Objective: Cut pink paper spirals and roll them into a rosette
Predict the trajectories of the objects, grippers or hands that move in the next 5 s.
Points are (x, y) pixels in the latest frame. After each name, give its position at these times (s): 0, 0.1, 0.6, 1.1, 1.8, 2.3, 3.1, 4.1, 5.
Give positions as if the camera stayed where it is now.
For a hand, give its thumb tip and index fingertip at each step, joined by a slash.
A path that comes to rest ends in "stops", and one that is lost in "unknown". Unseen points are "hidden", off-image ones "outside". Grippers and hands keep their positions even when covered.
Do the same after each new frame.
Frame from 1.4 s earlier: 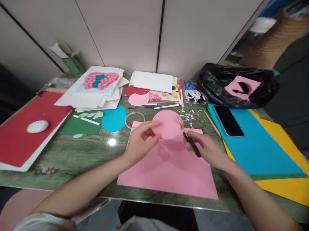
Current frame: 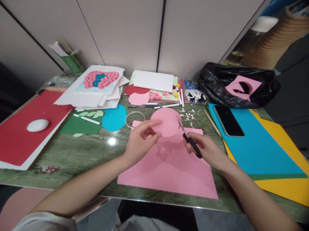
right hand: (184, 145)/(189, 150) (182, 144)/(189, 149) (185, 144)/(188, 148) (191, 146)/(190, 149) (184, 145)/(186, 149) (181, 144)/(186, 148) (191, 145)/(190, 150) (184, 145)/(189, 149) (185, 144)/(189, 150)

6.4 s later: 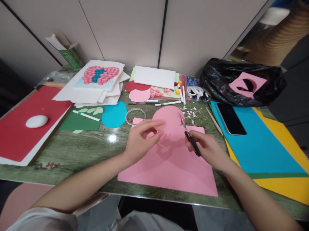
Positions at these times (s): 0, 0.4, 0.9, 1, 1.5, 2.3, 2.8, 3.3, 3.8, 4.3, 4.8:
left hand: (162, 133)/(165, 124) (162, 132)/(163, 120) (163, 135)/(165, 122) (164, 135)/(165, 123) (162, 133)/(165, 127) (160, 131)/(161, 119) (163, 134)/(165, 123) (162, 133)/(165, 125) (159, 129)/(164, 125) (161, 131)/(163, 124) (163, 134)/(165, 126)

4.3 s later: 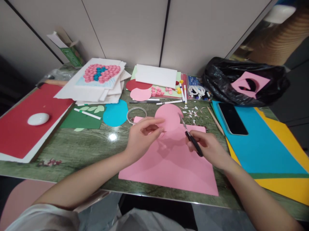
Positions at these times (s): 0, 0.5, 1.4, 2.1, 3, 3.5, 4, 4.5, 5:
pink paper circle: (168, 118) (171, 121) (169, 118) (171, 123) (169, 121) (167, 120) (171, 125) (170, 123) (168, 121)
left hand: (163, 130)/(164, 123) (164, 133)/(167, 124) (162, 129)/(164, 119) (164, 132)/(165, 123) (162, 130)/(164, 121) (161, 129)/(160, 116) (165, 133)/(166, 122) (163, 130)/(165, 125) (161, 129)/(163, 120)

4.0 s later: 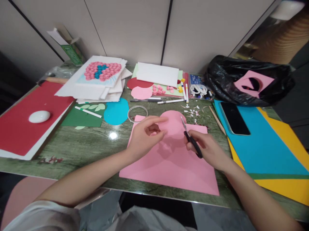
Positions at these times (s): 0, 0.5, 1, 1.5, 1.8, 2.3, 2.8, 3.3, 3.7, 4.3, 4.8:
left hand: (166, 132)/(167, 121) (164, 129)/(167, 124) (162, 128)/(165, 119) (163, 128)/(162, 115) (166, 132)/(167, 120) (165, 131)/(167, 124) (162, 127)/(166, 125) (163, 128)/(164, 118) (165, 132)/(168, 124) (163, 129)/(166, 124) (163, 129)/(166, 119)

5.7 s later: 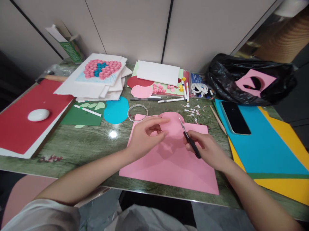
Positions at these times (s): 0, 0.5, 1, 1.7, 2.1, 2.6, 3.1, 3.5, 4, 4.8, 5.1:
left hand: (167, 133)/(170, 122) (165, 129)/(168, 123) (165, 129)/(167, 118) (166, 131)/(168, 119) (166, 131)/(169, 122) (163, 128)/(168, 119) (163, 128)/(166, 116) (164, 129)/(167, 117) (165, 131)/(169, 124) (160, 124)/(166, 119) (163, 128)/(165, 116)
right hand: (184, 144)/(189, 147) (186, 143)/(193, 148) (187, 144)/(191, 149) (186, 144)/(190, 149) (186, 144)/(191, 149) (192, 145)/(192, 150) (190, 145)/(191, 150) (189, 147)/(190, 150) (184, 145)/(190, 149) (188, 144)/(191, 150) (188, 146)/(190, 151)

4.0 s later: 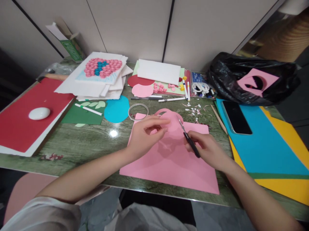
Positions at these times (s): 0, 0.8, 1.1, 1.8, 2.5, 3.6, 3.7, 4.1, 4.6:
left hand: (166, 130)/(170, 123) (161, 124)/(167, 119) (164, 127)/(165, 115) (166, 130)/(170, 123) (165, 129)/(168, 119) (167, 130)/(171, 127) (167, 130)/(171, 128) (165, 129)/(169, 124) (164, 128)/(167, 118)
right hand: (185, 144)/(191, 149) (189, 144)/(192, 150) (189, 145)/(191, 151) (183, 145)/(191, 149) (190, 146)/(191, 151) (183, 146)/(189, 150) (184, 145)/(190, 150) (188, 146)/(190, 150) (188, 146)/(190, 151)

